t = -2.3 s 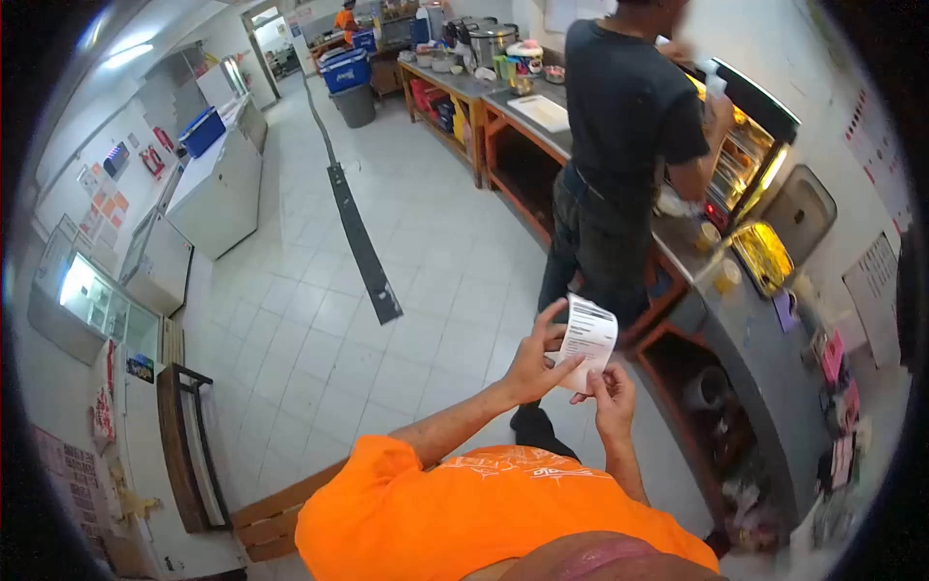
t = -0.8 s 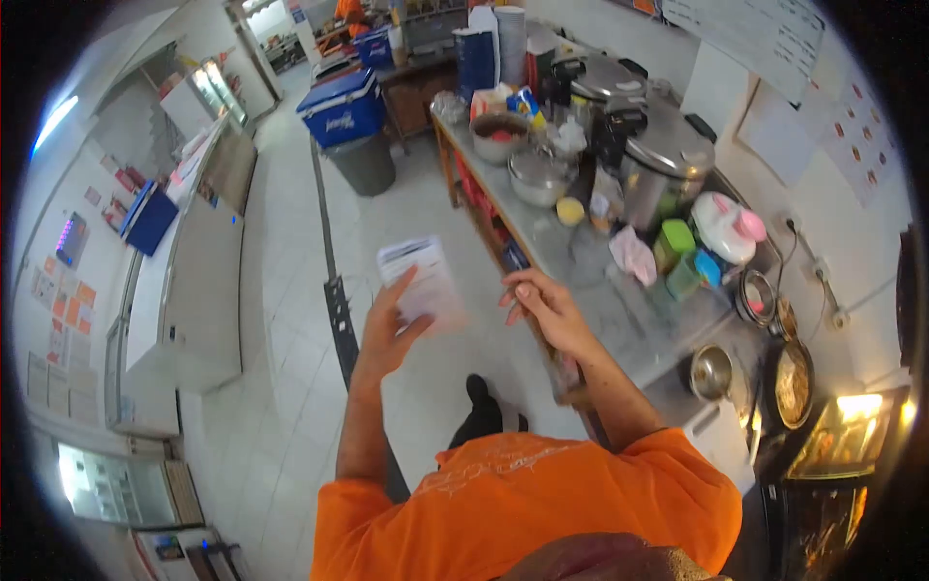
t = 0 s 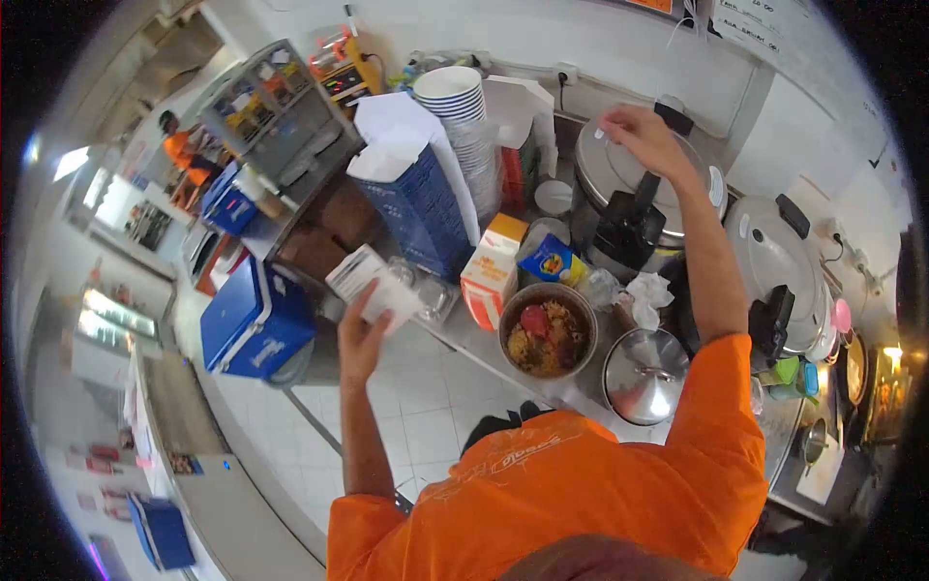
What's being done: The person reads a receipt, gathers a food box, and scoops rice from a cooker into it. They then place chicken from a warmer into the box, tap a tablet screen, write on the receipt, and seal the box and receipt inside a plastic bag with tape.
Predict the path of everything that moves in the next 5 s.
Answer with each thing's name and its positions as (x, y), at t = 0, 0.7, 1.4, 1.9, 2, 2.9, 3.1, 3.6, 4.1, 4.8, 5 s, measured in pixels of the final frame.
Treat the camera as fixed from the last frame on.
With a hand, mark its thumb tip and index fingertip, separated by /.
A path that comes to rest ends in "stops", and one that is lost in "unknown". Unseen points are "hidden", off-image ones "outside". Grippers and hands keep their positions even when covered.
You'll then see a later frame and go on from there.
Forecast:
white paper receipt: (373, 288) (313, 181) (469, 100) (471, 71) (465, 62) (420, 23) (418, 21) (456, 32) hidden hidden hidden
red paper food box: hidden (477, 73) (498, 82) (510, 84) (458, 89) (454, 48) (458, 38) (479, 58) (520, 18) (644, 291) (714, 520)
red paper food box stack: (520, 123) (520, 123) (535, 123) (541, 116) (495, 117) (443, 52) (443, 40) (463, 52) (478, 51) (541, 108) (541, 108)
left hand: (388, 315)/(376, 284) (318, 186)/(318, 181) (460, 105)/(458, 95) (470, 83)/(475, 79) (467, 72)/(471, 67) (444, 60)/(427, 27) (444, 52)/(424, 25) (472, 66)/(465, 30) (474, 72)/(464, 45) (376, 118)/(367, 100) (348, 127)/(332, 112)
right hand: (605, 125)/(603, 122) (491, 76)/(506, 91) (518, 107)/(525, 106) (558, 117)/(560, 116) (528, 84)/(536, 85) (486, 58)/(496, 65) (491, 42)/(500, 46) (459, 45)/(467, 47) (535, 4)/(535, 13) (692, 420)/(703, 400) outside

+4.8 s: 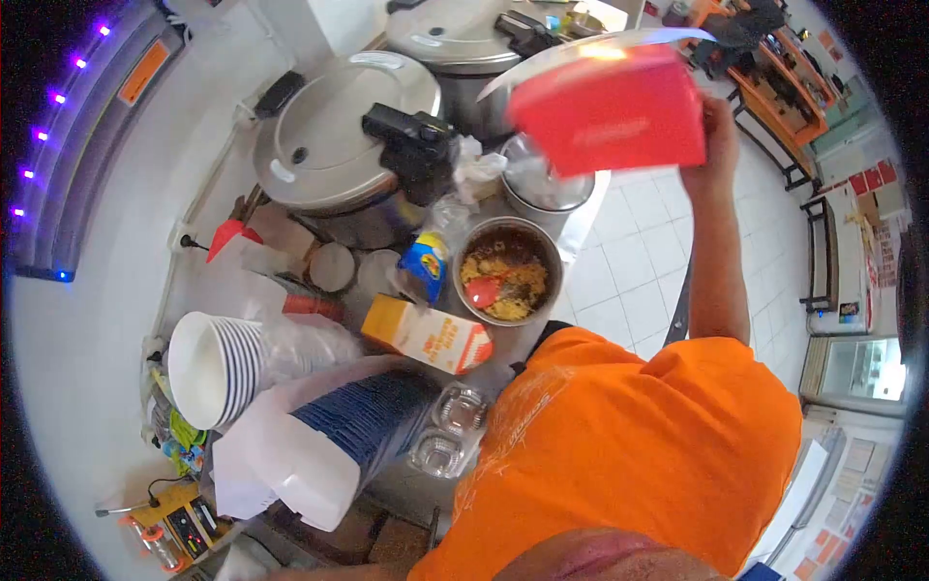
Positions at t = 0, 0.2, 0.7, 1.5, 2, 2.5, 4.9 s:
white paper receipt: hidden hidden (620, 67) (788, 104) (782, 112) (691, 3) hidden
red paper food box: (607, 110) (751, 88) (760, 114) (769, 151) (772, 183) (721, 80) outside
large steel rice cooker lid: (462, 29) (462, 29) (462, 29) (462, 29) (462, 29) (462, 29) outside
left hand: (255, 500)/(231, 513) (294, 544)/(281, 573) (625, 78)/(612, 58) (784, 104)/(791, 108) (784, 112)/(792, 117) (697, 11)/outside outside
right hand: (705, 97)/(688, 87) (796, 116)/(791, 109) (770, 105)/(763, 103) (770, 166)/(770, 179) (785, 210)/(778, 224) (718, 81)/(721, 84) (467, 55)/(450, 48)

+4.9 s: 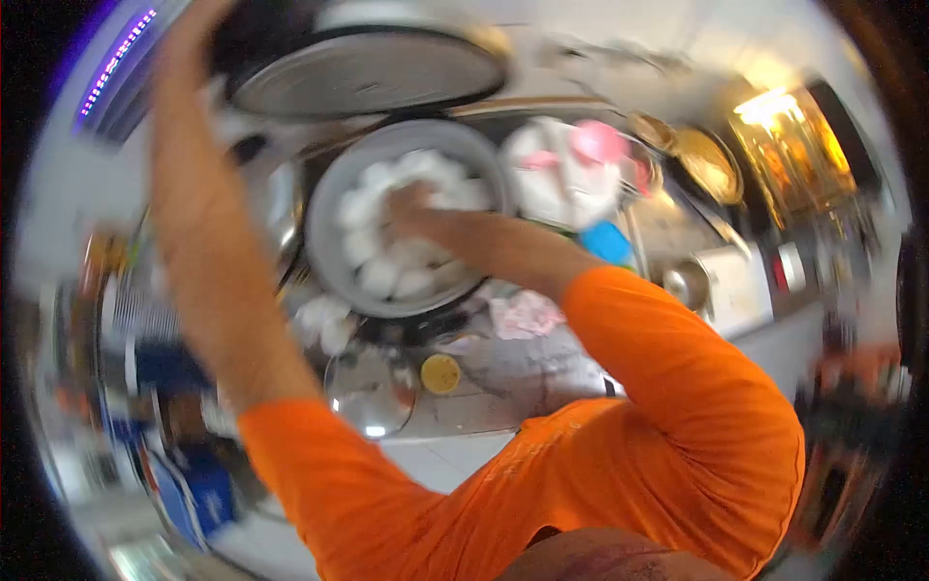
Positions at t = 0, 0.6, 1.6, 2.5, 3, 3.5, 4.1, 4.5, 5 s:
white paper receipt: hidden (320, 344) (757, 350) (785, 254) (808, 270) (805, 291) (833, 283) (825, 285) (812, 287)
large steel rice cooker lid: (363, 70) (431, 199) stops
wrapped white rice portion: (409, 203) (731, 324) hidden hidden hidden hidden (786, 272) stops
left hand: outside (361, 338)/(342, 327) (763, 359)/(758, 348) (794, 272)/(785, 272) (809, 287)/(808, 281) (810, 297)/(813, 286) (832, 294)/(832, 292) (828, 299)/(825, 292) (812, 294)/(812, 280)
right hand: (400, 232)/(409, 205) (754, 322)/(733, 310) (714, 179)/(710, 178) (805, 257)/(808, 256) (810, 256)/(802, 249) (833, 254)/(822, 248) (840, 247)/(831, 243) (835, 249)/(826, 242) (833, 219)/(833, 218)

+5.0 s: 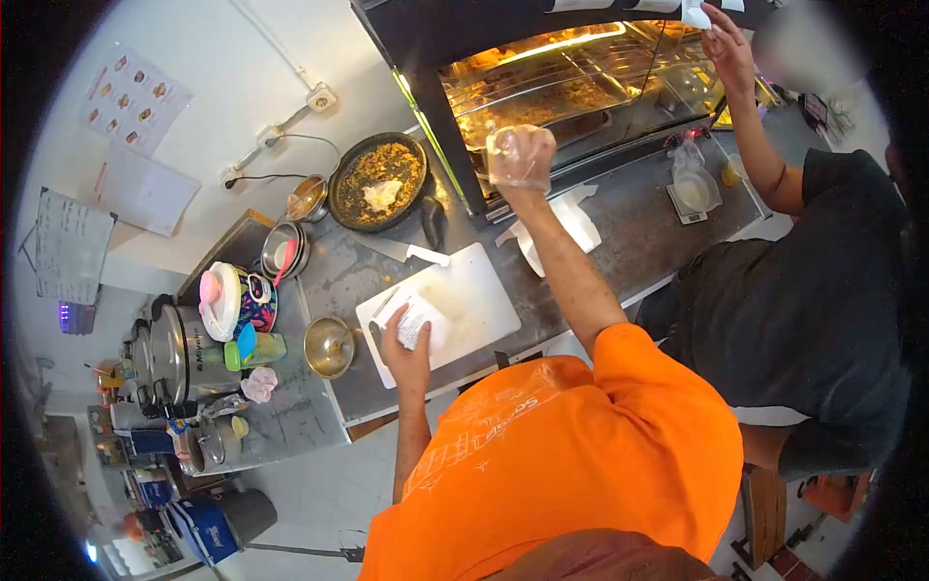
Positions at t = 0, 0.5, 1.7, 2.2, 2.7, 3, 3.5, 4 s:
white paper receipt: (411, 318) (389, 319) (400, 290) (395, 287) (393, 292) (392, 296) (391, 301) (381, 308)
left hand: (425, 326)/(407, 307) (406, 323)/(386, 304) (415, 299)/(401, 280) (413, 299)/(399, 280) (409, 303)/(395, 285) (408, 306)/(394, 289) (407, 311)/(393, 293) (400, 319)/(386, 303)
right hand: (498, 145)/(503, 140) (528, 129)/(527, 131) (609, 124)/(608, 129) (573, 113)/(580, 116) (553, 117)/(565, 124) (544, 119)/(556, 125) (516, 123)/(525, 99) (525, 92)/(530, 79)

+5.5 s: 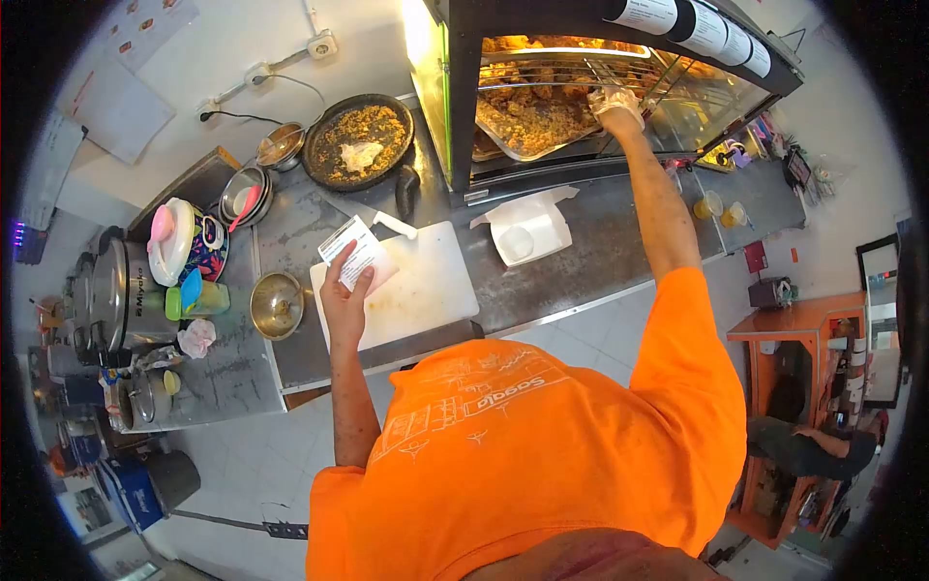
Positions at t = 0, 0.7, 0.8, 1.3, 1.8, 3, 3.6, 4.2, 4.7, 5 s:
white paper receipt: (357, 254) (319, 278) (321, 278) (327, 273) (322, 268) (463, 256) (479, 217) (453, 212) (281, 139) (311, 118)
fried chicken piece: hidden hidden hidden hidden (534, 119) (556, 221) (561, 218) (567, 215) (567, 215) (552, 223)
metal tray of fried chicken: (537, 119) (537, 119) (537, 119) (537, 119) (537, 119) (537, 119) (542, 117) (523, 99) stops
left hand: (371, 270)/(356, 243) (345, 296)/(302, 264) (346, 300)/(299, 263) (360, 307)/(299, 258) (350, 308)/(300, 249) (476, 269)/(463, 242) (490, 220)/(463, 198) (503, 228)/(454, 202) (335, 143)/(291, 128) (364, 113)/(313, 112)
right hand: (589, 99)/(603, 91) (543, 77)/(553, 73) (549, 76)/(559, 73) (554, 85)/(565, 83) (541, 111)/(564, 112) (557, 214)/(568, 213) (551, 164)/(561, 132) (494, 187)/(488, 173) (562, 212)/(567, 211) (558, 216)/(558, 223)

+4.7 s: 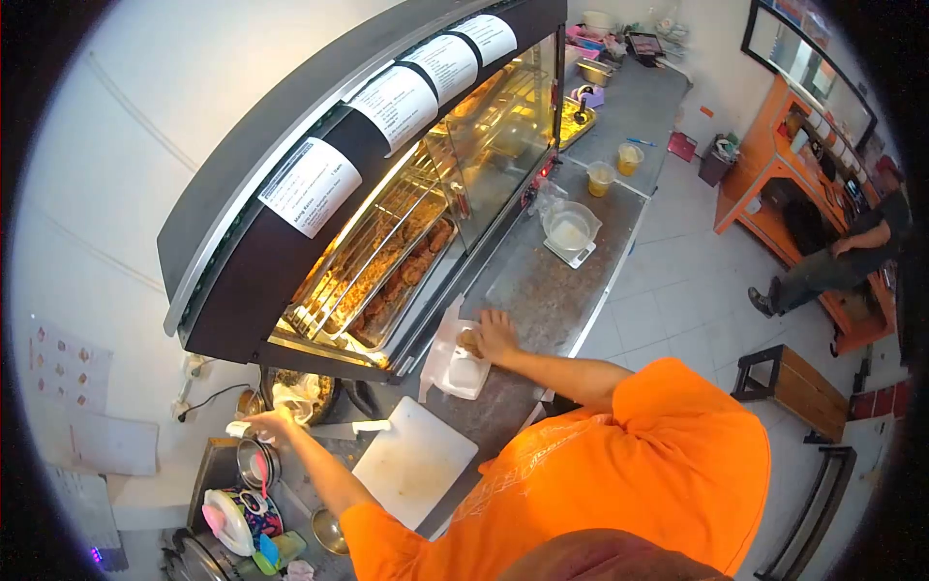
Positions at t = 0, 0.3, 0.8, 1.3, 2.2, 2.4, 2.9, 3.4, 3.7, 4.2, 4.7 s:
white paper receipt: (242, 430) (244, 427) (419, 226) (393, 292) (673, 74) (669, 90) (649, 92) stops
red paper food box: (462, 359) (461, 360) (568, 345) (701, 282) (690, 114) (675, 100) (653, 82) stops
wrapped white rice portion: (462, 373) (460, 374) (553, 355) (691, 285) (683, 111) (669, 100) (653, 85) stops
fried chicken piece: (469, 343) (474, 345) (581, 336) (710, 279) (694, 114) (678, 101) (652, 83) stops
sliding glass warmer door: (491, 163) (491, 163) (485, 175) (463, 210) hidden hidden hidden hidden hidden hidden hidden
left hand: (279, 405)/(242, 418) (271, 397)/(242, 421) (474, 217)/(422, 218) (434, 246)/(397, 267) (684, 84)/(669, 70) (678, 99)/(665, 86) (659, 98)/(648, 90) stops
right hand: (471, 335)/(475, 328) (476, 331)/(483, 331) (606, 310)/(605, 317) (731, 270)/(728, 278) (707, 113)/(707, 120) (688, 96)/(689, 103) (659, 56)/(658, 52) (659, 61)/(658, 58) (664, 66)/(662, 62) (661, 56)/(660, 50) (655, 52)/(653, 47)

